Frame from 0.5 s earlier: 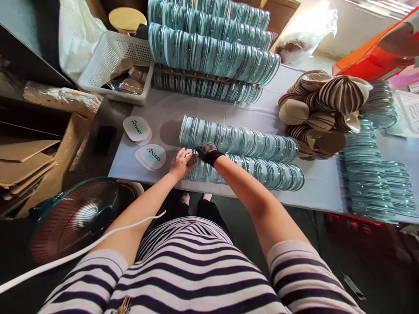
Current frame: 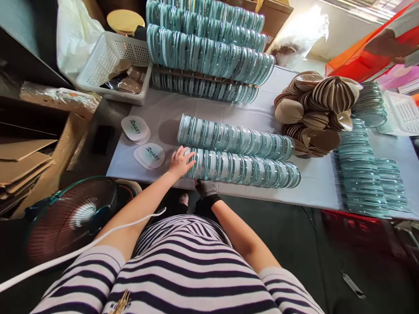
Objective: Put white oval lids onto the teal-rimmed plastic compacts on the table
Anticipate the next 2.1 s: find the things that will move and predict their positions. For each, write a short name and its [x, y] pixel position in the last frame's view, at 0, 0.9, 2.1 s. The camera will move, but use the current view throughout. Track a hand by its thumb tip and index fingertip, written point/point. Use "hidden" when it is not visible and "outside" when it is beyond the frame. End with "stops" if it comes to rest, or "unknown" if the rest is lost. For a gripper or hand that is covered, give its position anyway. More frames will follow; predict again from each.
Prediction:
left hand: [194, 162]/[195, 153] [205, 169]/[207, 156] [218, 172]/[220, 158]
right hand: [197, 182]/[197, 182] [207, 184]/[206, 184] [220, 183]/[219, 182]

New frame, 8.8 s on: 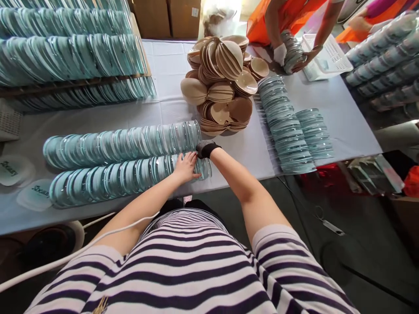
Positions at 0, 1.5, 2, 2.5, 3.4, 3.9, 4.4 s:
row of teal-rimmed plastic compacts: [130, 178] [159, 169] stops
white oval lid with green lettering: [10, 169] [10, 169] [5, 167] [15, 163] [2, 165] outside [14, 178]
left hand: [201, 174]/[198, 156] [43, 204]/[33, 198] [35, 200]/[25, 193] [39, 187]/[28, 174] [4, 182]/[9, 175] outside outside/[6, 177]
right hand: [199, 156]/[199, 153] [33, 187]/[35, 180] [19, 177]/[27, 160] [18, 175]/[22, 151] [9, 172]/[16, 151] outside/[7, 158] [4, 165]/[26, 150]

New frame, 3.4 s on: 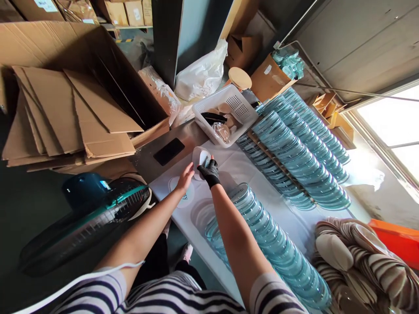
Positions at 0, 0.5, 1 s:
white oval lid with green lettering: [202, 160] [203, 169] [197, 174]
left hand: [193, 172]/[193, 164] [200, 169]/[203, 175] [194, 169]/[191, 162]
right hand: [198, 167]/[211, 156] [199, 174]/[210, 161] [213, 173]/[219, 165]

